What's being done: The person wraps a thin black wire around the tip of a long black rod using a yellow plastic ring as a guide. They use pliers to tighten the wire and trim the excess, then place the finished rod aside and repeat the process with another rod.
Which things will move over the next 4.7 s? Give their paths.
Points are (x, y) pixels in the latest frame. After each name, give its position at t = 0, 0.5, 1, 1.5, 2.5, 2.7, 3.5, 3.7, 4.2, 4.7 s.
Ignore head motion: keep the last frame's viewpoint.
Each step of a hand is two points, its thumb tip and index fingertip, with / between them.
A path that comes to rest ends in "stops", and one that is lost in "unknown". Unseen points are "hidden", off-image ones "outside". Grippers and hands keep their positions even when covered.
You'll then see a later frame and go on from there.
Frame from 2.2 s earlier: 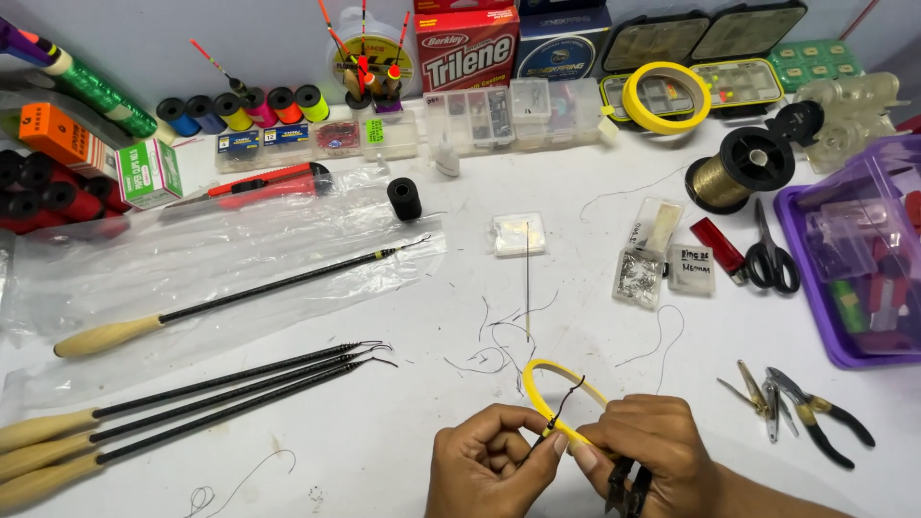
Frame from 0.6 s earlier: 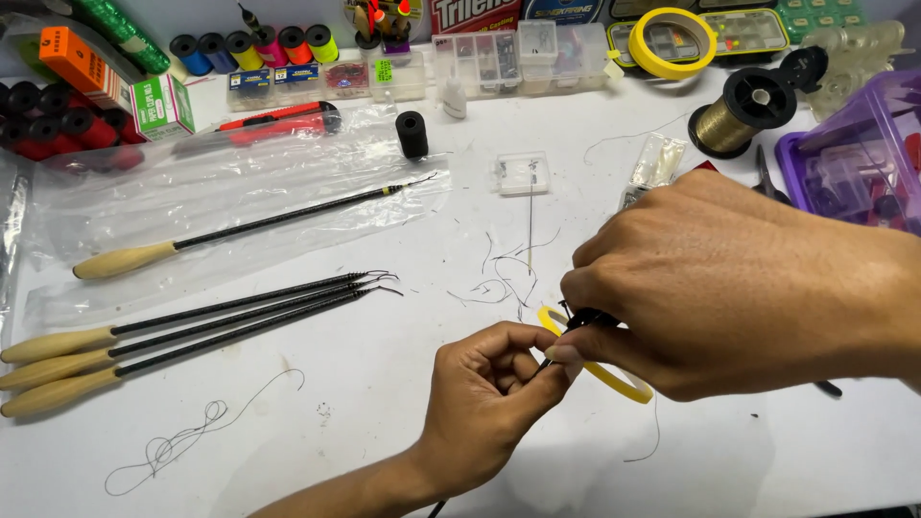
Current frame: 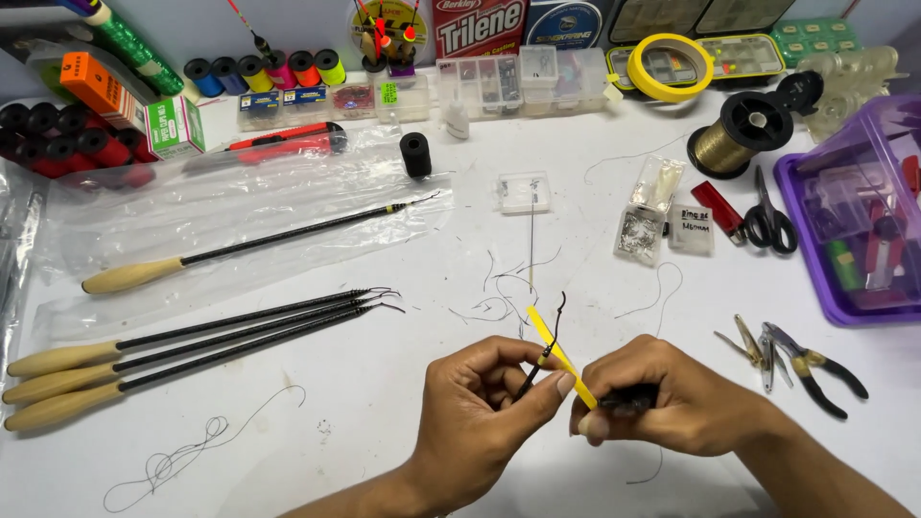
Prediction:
thin yellow tape roll: (564, 360) (605, 291) (601, 283) (636, 251) (625, 353) (622, 350) (619, 342) stops
black thread snips: (627, 400) (653, 346) (658, 372) (699, 349) (724, 451) (719, 447) (707, 442) stops
black telescopic rod with wooden handle: (524, 386) (529, 398) (535, 401) (571, 376) (550, 377) stops
left hand: (566, 380)/(553, 372) (549, 376)/(566, 394) (553, 381)/(582, 389) (600, 369)/(598, 370) (572, 354)/(570, 320) (573, 354)/(574, 324) stops
right hand: (578, 431)/(594, 443) (601, 345)/(611, 359) (586, 371)/(641, 347) (624, 342)/(673, 321) (650, 382)/(646, 346) (647, 378)/(644, 343) (636, 373)/(638, 338) stops

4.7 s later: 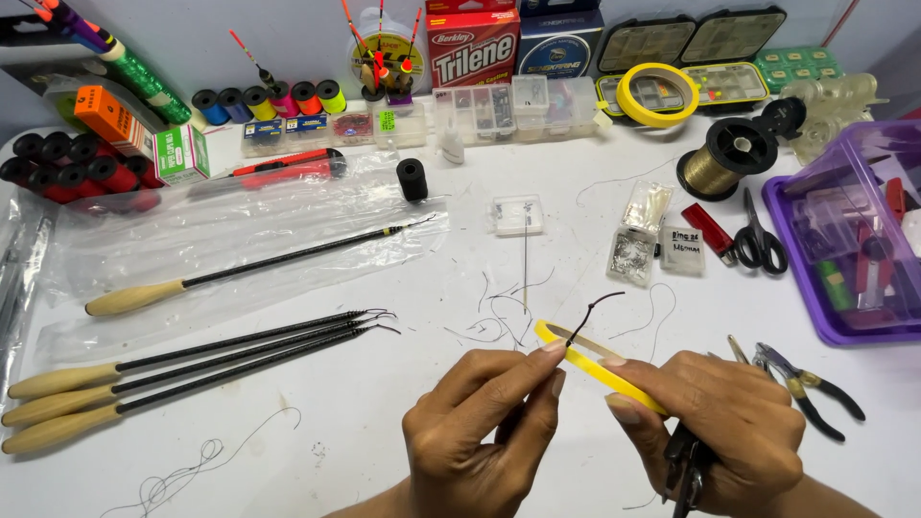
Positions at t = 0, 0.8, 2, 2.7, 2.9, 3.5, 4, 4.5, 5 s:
thin yellow tape roll: (602, 366) (599, 365) (596, 358) (595, 352) (592, 346) (584, 346) (583, 356) (600, 385) (604, 389)
black thread snips: (688, 465) (685, 466) (675, 397) (686, 396) (676, 405) (664, 412) (656, 420) (688, 402) (642, 324)
black telescopic rod with wooden handle: (531, 400) (529, 400) (548, 409) (548, 405) (541, 399) (558, 416) (533, 413) (533, 411) (524, 414)
left hand: (554, 374)/(559, 345) (554, 374)/(559, 345) (569, 390)/(580, 357) (571, 382)/(576, 373) (560, 375)/(569, 372) (567, 387)/(595, 406) (564, 376)/(559, 367) (576, 389)/(572, 383) (575, 390)/(566, 379)
right hand: (617, 396)/(618, 362) (617, 396)/(614, 365) (608, 379)/(642, 391) (622, 353)/(635, 381) (607, 359)/(636, 392) (602, 367)/(625, 401) (599, 370)/(616, 399) (622, 369)/(604, 340) (614, 367)/(651, 343)

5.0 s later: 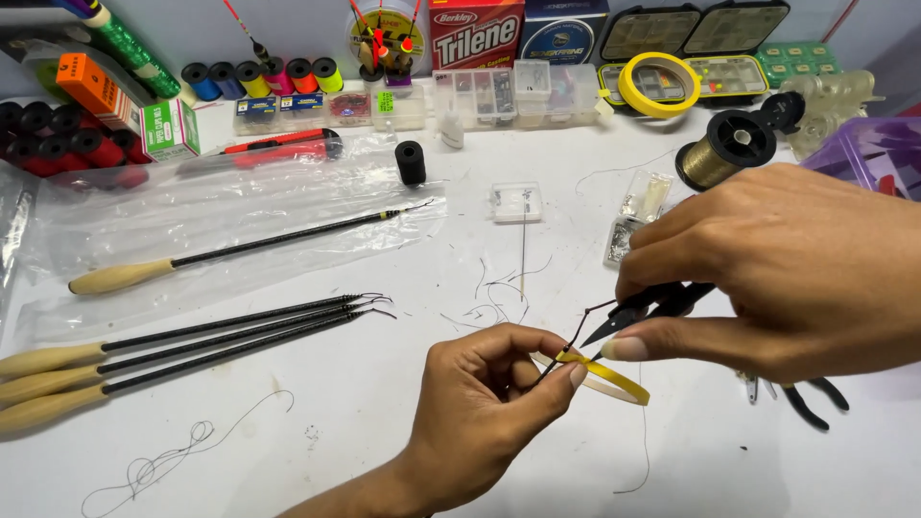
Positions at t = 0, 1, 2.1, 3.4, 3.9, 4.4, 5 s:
thin yellow tape roll: (600, 376) (591, 360) (690, 259) stops
black thread snips: (648, 307) (680, 345) hidden (593, 345) stops
black telescopic rod with wooden handle: (527, 396) (516, 398) outside outside outside outside outside
left hand: (578, 372)/(569, 361) (575, 366)/(568, 358) (639, 496)/(639, 351) unknown
right hand: (618, 350)/(654, 327) (659, 412)/(597, 336) (675, 444)/(633, 409) (644, 405)/(649, 413) (611, 396)/(642, 351) (541, 462)/(546, 438) (551, 461)/(551, 448)

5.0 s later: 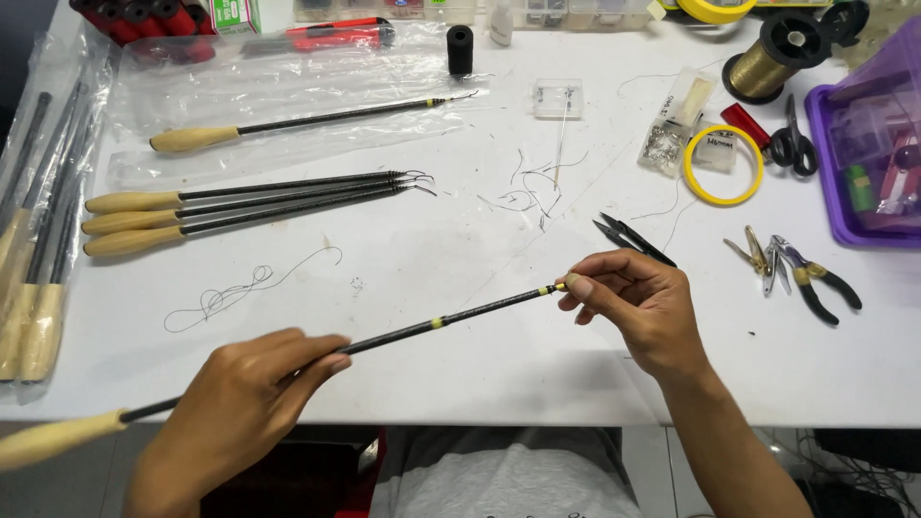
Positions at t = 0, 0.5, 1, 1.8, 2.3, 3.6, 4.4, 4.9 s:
thin yellow tape roll: (722, 165) (722, 165) (722, 165) (722, 165) (722, 165) (718, 160) (784, 136) (621, 285)
black telescopic rod with wooden handle: (324, 355) (359, 259) (341, 145) (315, 114) stops
black telescopic rod with wooden handle: (255, 216) (255, 216) (255, 216) (255, 216) (255, 216) (249, 213) (332, 213) (472, 310)
left hand: (344, 369)/(349, 345) (434, 266)/(440, 263) (410, 160)/(415, 168) (364, 120)/(367, 118) (350, 126)/(354, 115) (359, 197)/(356, 192) (351, 201)/(339, 199) (503, 289)/(493, 259)
right hand: (573, 284)/(573, 277) (575, 254)/(570, 243) (597, 209)/(586, 188) (585, 231)/(574, 219) (610, 217)/(599, 204) (687, 184)/(696, 184) (781, 168)/(784, 171) (652, 296)/(640, 293)

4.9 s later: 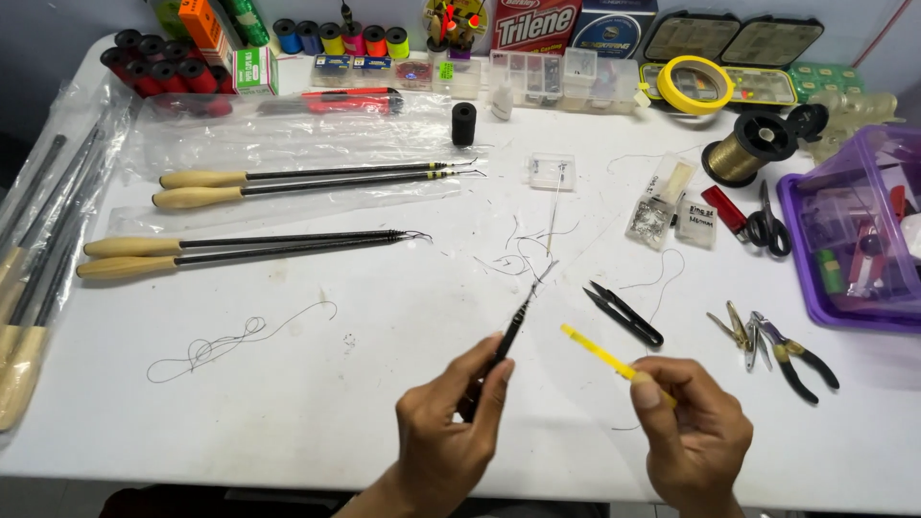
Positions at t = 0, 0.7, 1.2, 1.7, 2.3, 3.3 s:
thin yellow tape roll: (616, 364) (613, 408) (613, 407) (614, 409) (619, 396) (625, 379)
black telescopic rod with wooden handle: (475, 391) (515, 424) (520, 435) (520, 436) (518, 442) (510, 455)
left hand: (505, 370)/(496, 340) (540, 399)/(545, 366) (544, 403)/(553, 373) (546, 403)/(556, 374) (540, 406)/(553, 377) (552, 417)/(557, 378)
right hand: (647, 381)/(635, 375) (644, 438)/(635, 414) (639, 439)/(631, 412) (638, 441)/(630, 412) (623, 424)/(620, 403) (606, 397)/(633, 424)

